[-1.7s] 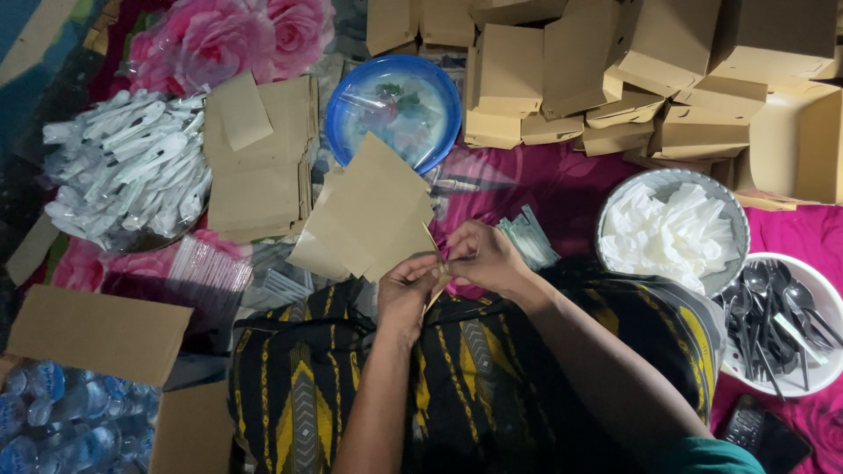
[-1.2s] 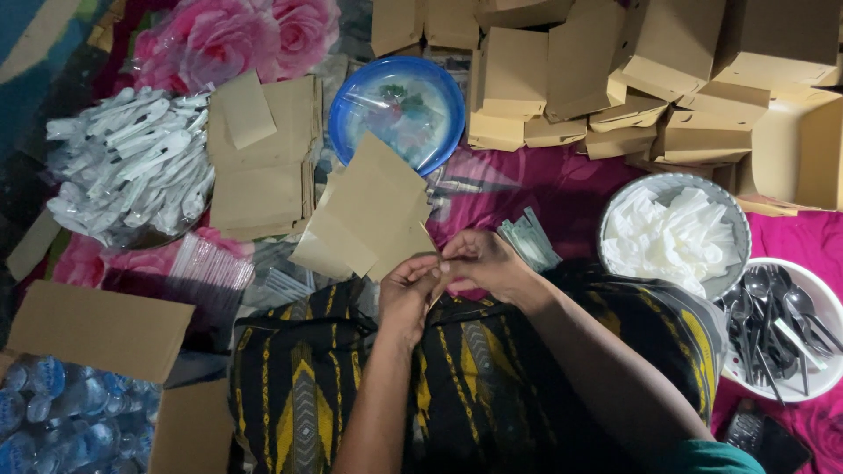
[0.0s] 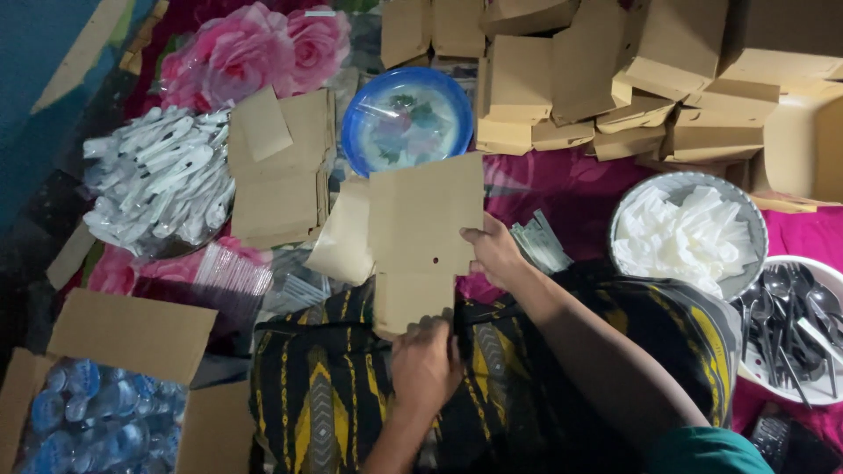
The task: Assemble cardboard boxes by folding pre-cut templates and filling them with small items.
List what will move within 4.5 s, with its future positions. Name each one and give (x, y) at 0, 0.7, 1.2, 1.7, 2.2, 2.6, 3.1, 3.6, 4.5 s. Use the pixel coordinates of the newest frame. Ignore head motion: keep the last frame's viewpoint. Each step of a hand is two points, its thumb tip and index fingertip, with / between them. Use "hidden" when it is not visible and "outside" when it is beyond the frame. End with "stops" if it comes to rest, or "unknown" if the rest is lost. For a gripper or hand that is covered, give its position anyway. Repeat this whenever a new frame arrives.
brown cardboard box template: (421, 240) (421, 240) (426, 250) (416, 259) (415, 259) (420, 256) stops
left hand: (452, 339)/(446, 342) (424, 265)/(426, 259) (424, 267)/(422, 265) (429, 278)/(424, 272) (429, 274)/(426, 271) (429, 268)/(425, 266) (432, 272)/(423, 271) (434, 271)/(419, 271) (439, 277)/(429, 267)
right hand: (464, 231)/(455, 215) (451, 249)/(454, 235) (446, 266)/(438, 240) (440, 280)/(425, 258) (436, 276)/(427, 257) (435, 270)/(434, 264) (435, 271)/(434, 265) (440, 270)/(439, 267) (433, 278)/(434, 274)

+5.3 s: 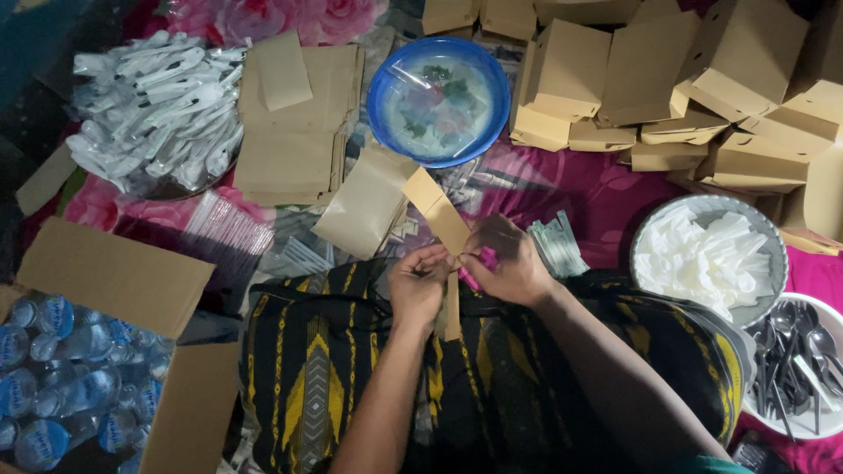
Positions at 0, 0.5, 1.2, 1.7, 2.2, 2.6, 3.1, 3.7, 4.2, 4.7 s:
brown cardboard box template: (448, 237) (440, 239) (422, 177) (404, 210) (416, 218) (433, 227) (435, 231) (441, 232) stops
left hand: (454, 258)/(444, 248) (451, 259)/(442, 261) (436, 240)/(444, 236) (424, 248)/(429, 241) (449, 240)/(450, 235) (465, 255)/(469, 250) (470, 263)/(468, 259) (446, 242)/(446, 237) (435, 241)/(438, 232) (453, 248)/(444, 232)
right hand: (463, 255)/(469, 254) (468, 252)/(467, 234) (504, 211)/(511, 182) (463, 252)/(460, 219) (474, 239)/(477, 206) (463, 246)/(480, 204) (463, 240)/(466, 225) (458, 254)/(467, 238) (463, 247)/(471, 238) (467, 238)/(476, 236)

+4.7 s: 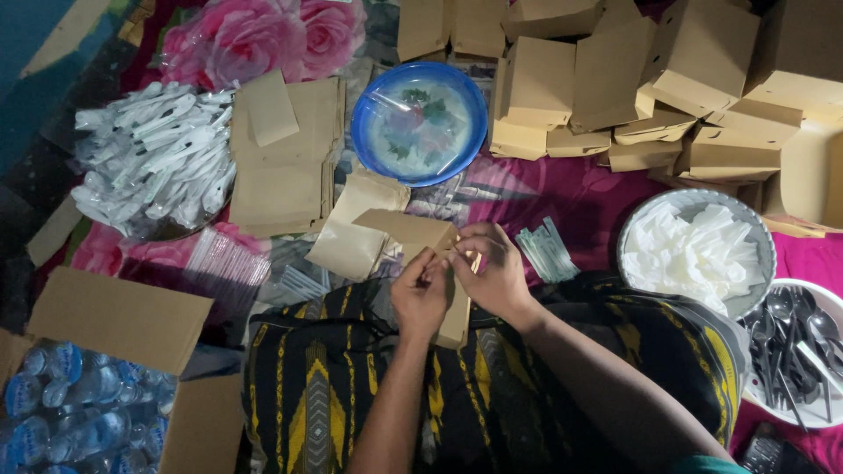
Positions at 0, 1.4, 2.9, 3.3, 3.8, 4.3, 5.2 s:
brown cardboard box template: (432, 248) (434, 252) (435, 243) (436, 239) (425, 204) (410, 228) (417, 242)
left hand: (441, 264)/(431, 249) (429, 256)/(439, 262) (420, 249)/(414, 245) (441, 241)/(420, 237) (490, 284)/(486, 281) (422, 246)/(421, 251) (438, 272)/(421, 289)
right hand: (452, 253)/(460, 250) (451, 255)/(446, 252) (448, 266)/(436, 244) (462, 254)/(463, 223) (477, 234)/(484, 207) (471, 268)/(485, 213) (476, 228)/(476, 209)

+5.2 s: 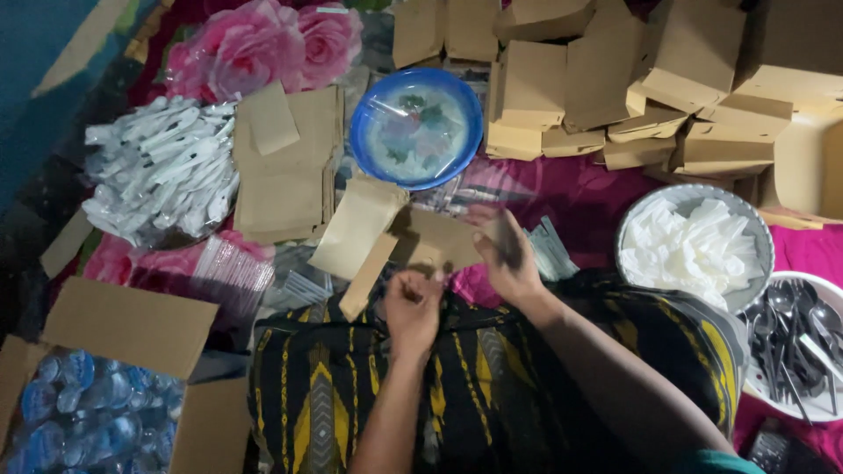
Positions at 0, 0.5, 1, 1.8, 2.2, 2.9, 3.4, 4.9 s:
brown cardboard box template: (415, 246) (391, 257) (392, 252) (395, 255) (391, 254) (417, 226) (419, 230) (445, 237)
left hand: (437, 276)/(421, 292) (403, 243)/(390, 239) (425, 247)/(409, 236) (425, 254)/(408, 234) (428, 257)/(413, 238) (409, 237)/(390, 236) (401, 234)/(375, 206) (448, 257)/(463, 231)
right hand: (471, 231)/(471, 212) (456, 248)/(449, 232) (435, 256)/(455, 234) (457, 249)/(467, 239) (439, 260)/(455, 233) (455, 259)/(445, 262) (447, 260)/(443, 257) (501, 238)/(479, 220)

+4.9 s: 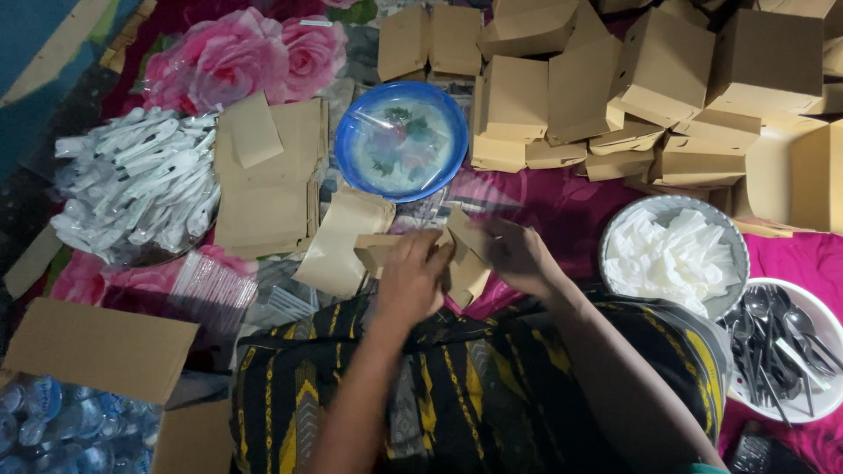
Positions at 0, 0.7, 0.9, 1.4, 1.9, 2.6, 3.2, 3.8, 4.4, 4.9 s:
left hand: (437, 270)/(452, 243) (460, 279)/(459, 280) (459, 279)/(457, 279) (463, 279)/(461, 277) (466, 279)/(466, 278) (465, 277)/(466, 276) (471, 276)/(472, 276) (471, 284)/(474, 278) (462, 282)/(470, 279) (485, 290)/(485, 284)
right hand: (490, 251)/(469, 233) (480, 261)/(475, 241) (479, 272)/(470, 245) (480, 265)/(476, 244) (477, 270)/(478, 249) (479, 271)/(474, 268) (481, 278)/(479, 260) (486, 273)/(481, 256) (482, 275)/(476, 258) (484, 259)/(490, 244)

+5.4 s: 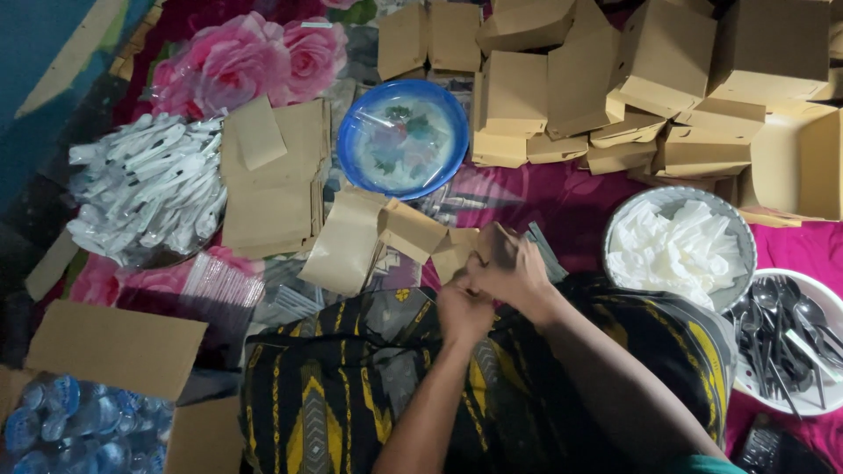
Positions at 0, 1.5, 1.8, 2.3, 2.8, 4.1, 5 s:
brown cardboard box template: (439, 242) (431, 268) (432, 267) (430, 270) (440, 269) (456, 242) (425, 246)
left hand: (483, 286)/(491, 290) (457, 266)/(452, 261) (455, 270)/(450, 260) (456, 267)/(449, 255) (443, 268)/(444, 281) (443, 289)/(447, 287) (397, 288)/(393, 277)
right hand: (471, 261)/(485, 250) (463, 258)/(469, 255) (463, 258)/(464, 256) (457, 257)/(457, 256) (457, 268)/(461, 244) (518, 198)/(510, 184) (468, 275)/(473, 245)

